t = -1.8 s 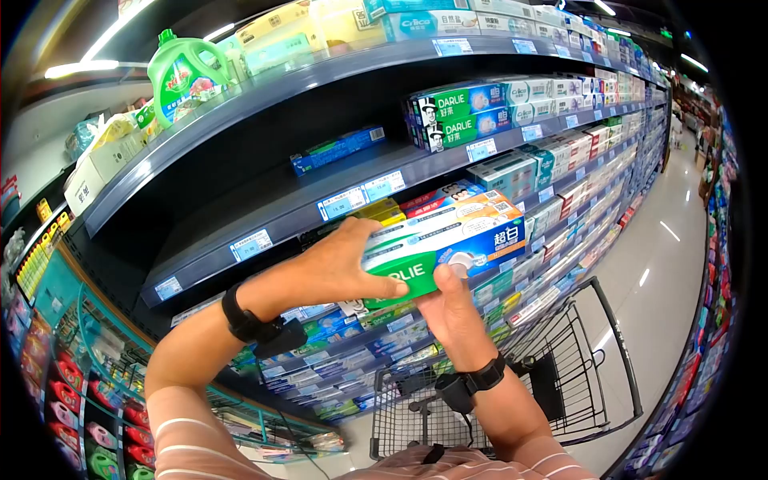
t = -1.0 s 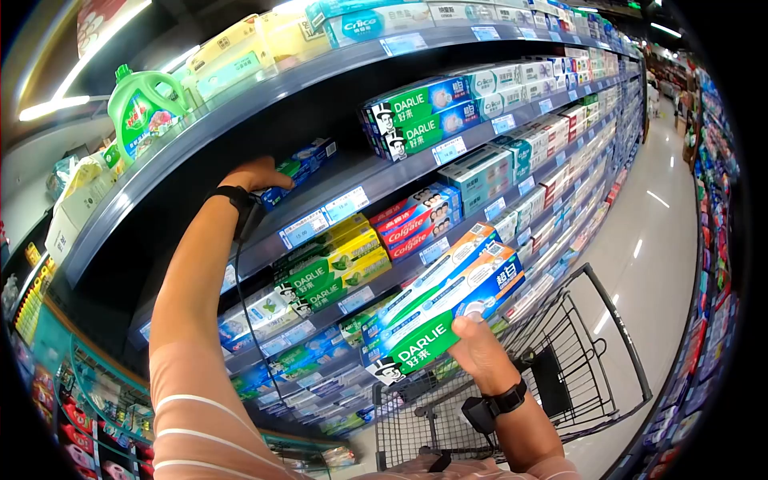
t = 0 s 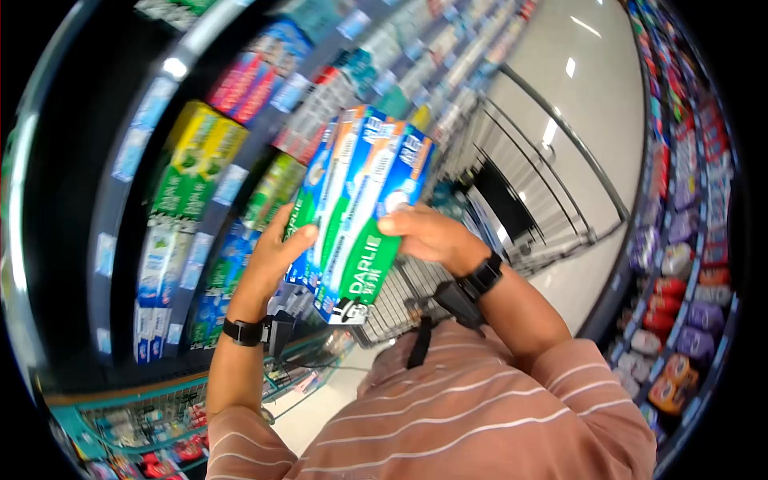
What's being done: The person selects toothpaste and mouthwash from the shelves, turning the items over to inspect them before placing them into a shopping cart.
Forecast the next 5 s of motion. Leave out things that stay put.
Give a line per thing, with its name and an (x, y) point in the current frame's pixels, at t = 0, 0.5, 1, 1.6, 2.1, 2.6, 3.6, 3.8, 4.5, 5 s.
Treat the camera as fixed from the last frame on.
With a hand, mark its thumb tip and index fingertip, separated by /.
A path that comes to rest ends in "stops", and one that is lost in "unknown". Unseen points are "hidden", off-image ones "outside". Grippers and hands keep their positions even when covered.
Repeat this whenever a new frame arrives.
pair of green, blue and orange Darlie toothpaste boxes: (370, 214) (441, 246) (459, 250) (462, 253) (465, 254) (466, 253) (461, 250) (460, 246) (495, 228) (495, 228)
green and blue Darlie toothpaste box: (311, 202) (417, 240) (439, 249) (440, 250) (446, 259) (446, 250) (470, 245) (471, 241) (512, 215) (512, 215)
left hand: (314, 227)/(313, 206) (413, 255)/(410, 261) (445, 259)/(442, 274) (456, 261)/(444, 270) (461, 270)/(445, 277) (462, 261)/(452, 267) (468, 253)/(458, 258) (469, 245)/(461, 251) (424, 187)/(423, 189) (369, 190)/(365, 190)
right hand: (382, 224)/(350, 212) (449, 233)/(431, 246) (463, 239)/(453, 254) (468, 246)/(469, 255) (474, 244)/(477, 248) (475, 245)/(481, 255) (474, 247)/(479, 250) (475, 247)/(481, 249) (486, 256)/(485, 250) (519, 294)/(517, 290)

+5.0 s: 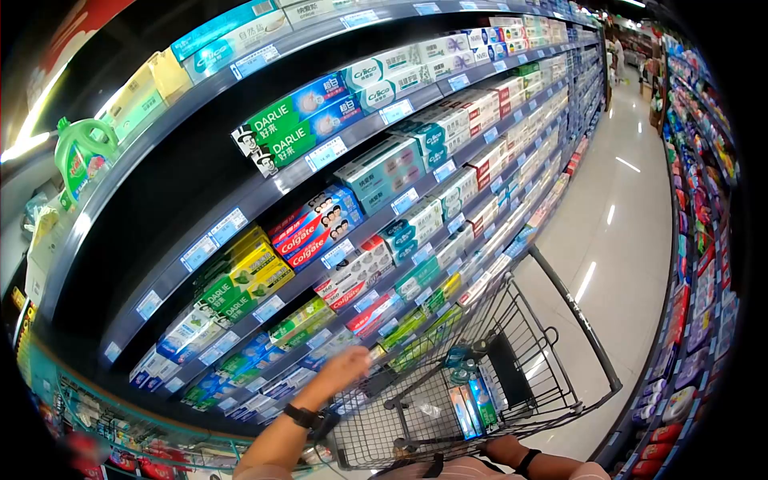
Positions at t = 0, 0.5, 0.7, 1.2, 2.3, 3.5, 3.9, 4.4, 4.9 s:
green, blue and pink Darlie toothpaste box: (294, 110) (294, 110) (290, 116) (287, 115) (288, 115) (286, 118) (273, 118) (267, 133) (306, 158)
black wire shopping cart: (468, 378) (474, 368) (485, 363) (510, 352) (528, 308) (522, 293) stops
left hand: (369, 359)/(368, 355) (225, 163)/(205, 152) (243, 148)/(221, 147) (243, 140)/(245, 140) (246, 140)/(242, 150) (244, 144)/(244, 156) (225, 139)/(235, 153) (206, 154)/(220, 167) (230, 176)/(251, 196)
right hand: (480, 455)/(480, 451) (501, 436)/(501, 432) (511, 425)/(513, 423) (547, 402)/(546, 401) (570, 356)/(567, 360) (478, 269)/(473, 254) (420, 214)/(410, 211) (392, 176)/(381, 171) (373, 136)/(365, 108)

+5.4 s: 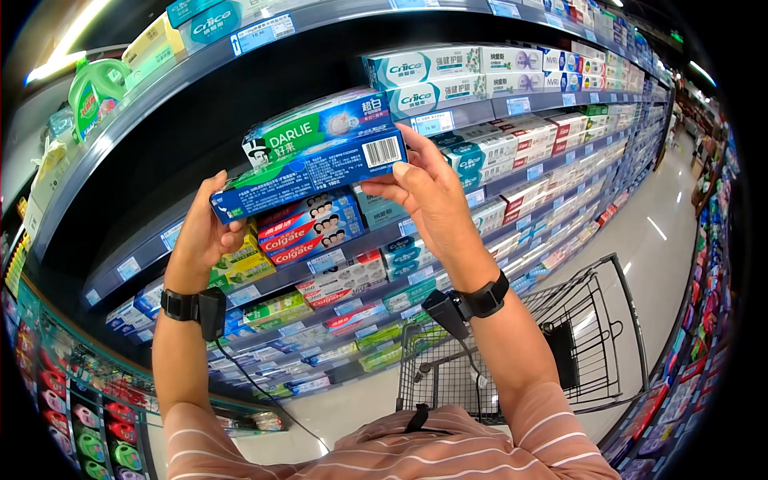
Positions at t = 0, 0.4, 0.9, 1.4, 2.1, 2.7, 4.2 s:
green, blue and pink Darlie toothpaste box: (310, 175) (309, 179) (310, 219) (297, 216) (362, 175) (357, 182) (350, 114)
pair of green, blue and pink Darlie toothpaste boxes: (317, 126) (317, 126) (317, 126) (317, 126) (317, 126) (318, 124) (292, 112)
left hand: (218, 168)/(235, 206) (217, 175)/(236, 211) (223, 222)/(248, 247) (216, 227)/(238, 249) (270, 130)/(259, 104) (304, 140)/(285, 107) (296, 126)/(279, 99)
right hand: (399, 159)/(392, 129) (398, 166)/(393, 134) (386, 208)/(383, 169) (366, 196)/(361, 162) (414, 158)/(390, 155) (406, 160)/(390, 156) (397, 81)/(381, 81)

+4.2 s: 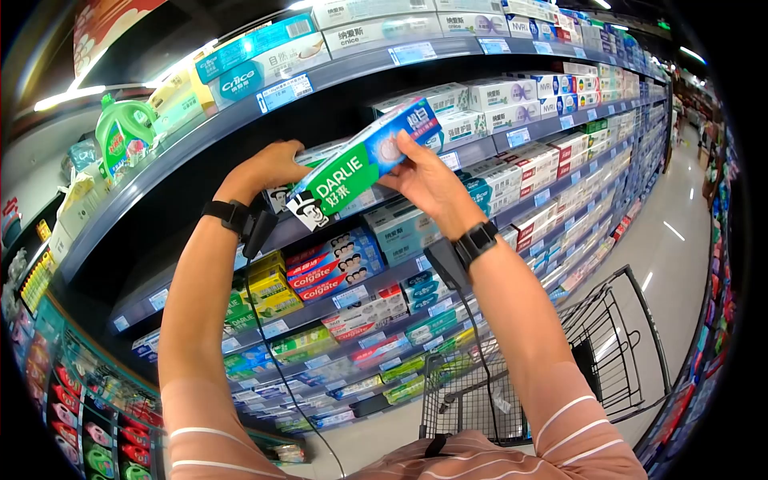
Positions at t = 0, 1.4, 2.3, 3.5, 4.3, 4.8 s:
green, blue and pink Darlie toothpaste box: (365, 164) (583, 372) (567, 392) (556, 396) (561, 392) (557, 375)
pair of green, blue and pink Darlie toothpaste boxes: (314, 162) (519, 363) (509, 403) (513, 407) (517, 410) (523, 388)
left hand: (319, 175)/(301, 150) (493, 380)/(495, 345) (514, 420)/(494, 409) (516, 416)/(509, 426) (513, 392)/(504, 387) (501, 240)/(497, 217)
right hand: (402, 133)/(390, 133) (613, 355)/(602, 347) (584, 370)/(570, 376) (572, 376)/(560, 383) (575, 371)/(562, 377) (571, 353)/(559, 359)

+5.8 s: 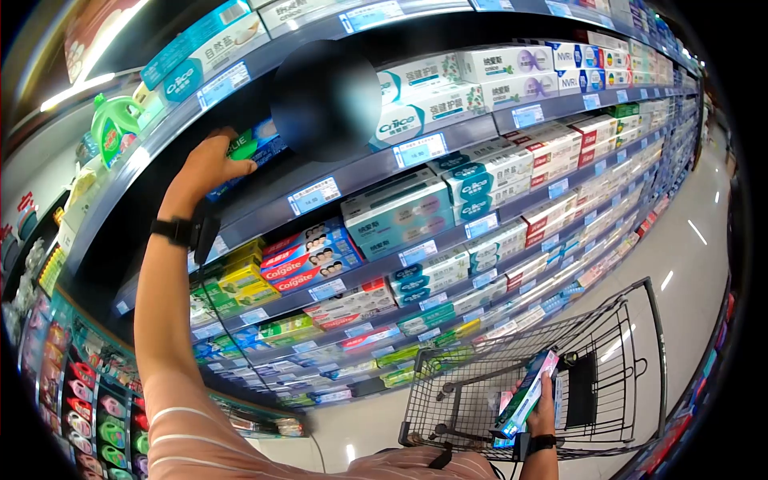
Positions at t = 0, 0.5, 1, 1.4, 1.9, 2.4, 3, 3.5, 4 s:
green, blue and pink Darlie toothpaste box: (527, 394) (514, 388) (524, 403) (527, 406) (526, 405) (528, 404) (541, 401) (548, 412) (534, 414)
green, blue and pink Darlie toothpaste box: (248, 151) (376, 276) (469, 342) (478, 349) (482, 338) (489, 341) (509, 353) (509, 402) (508, 411)
left hand: (252, 169)/(237, 139) (342, 305)/(337, 258) (456, 348)/(456, 337) (458, 335)/(474, 358) (465, 321)/(487, 345) (469, 324)/(495, 353) (494, 339)/(512, 364) (513, 411)/(500, 412) (515, 428)/(498, 422)
right hand: (550, 371)/(531, 378) (532, 365)/(517, 371) (543, 381)/(529, 383) (547, 386)/(530, 389) (547, 383)/(529, 386) (547, 383)/(529, 388) (557, 385)/(547, 383) (555, 396)/(552, 398) (534, 401)/(534, 404)

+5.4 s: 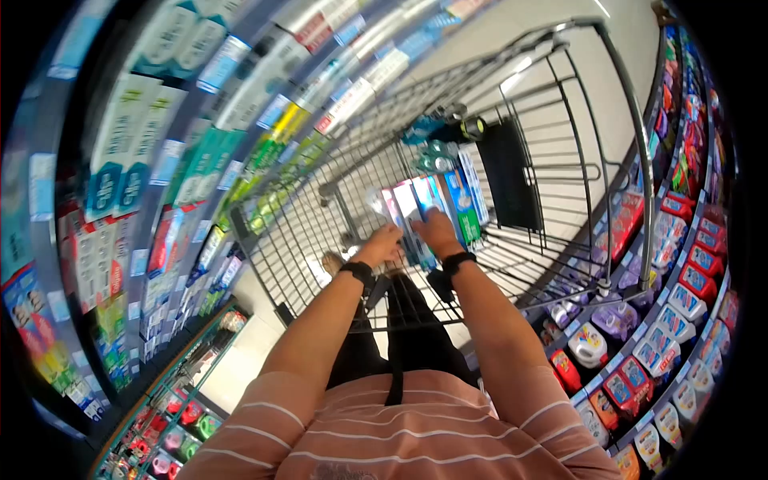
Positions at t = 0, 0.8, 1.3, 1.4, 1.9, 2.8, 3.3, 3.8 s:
green, blue and pink Darlie toothpaste box: (427, 211) hidden hidden hidden hidden (382, 427) stops
green, blue and pink Darlie toothpaste box: (409, 210) hidden hidden hidden hidden (370, 428) stops
right hand: (412, 225)/(426, 215) (268, 327)/(268, 297) (228, 381)/(223, 340) (226, 387)/(221, 343) (208, 423)/(204, 385) unknown

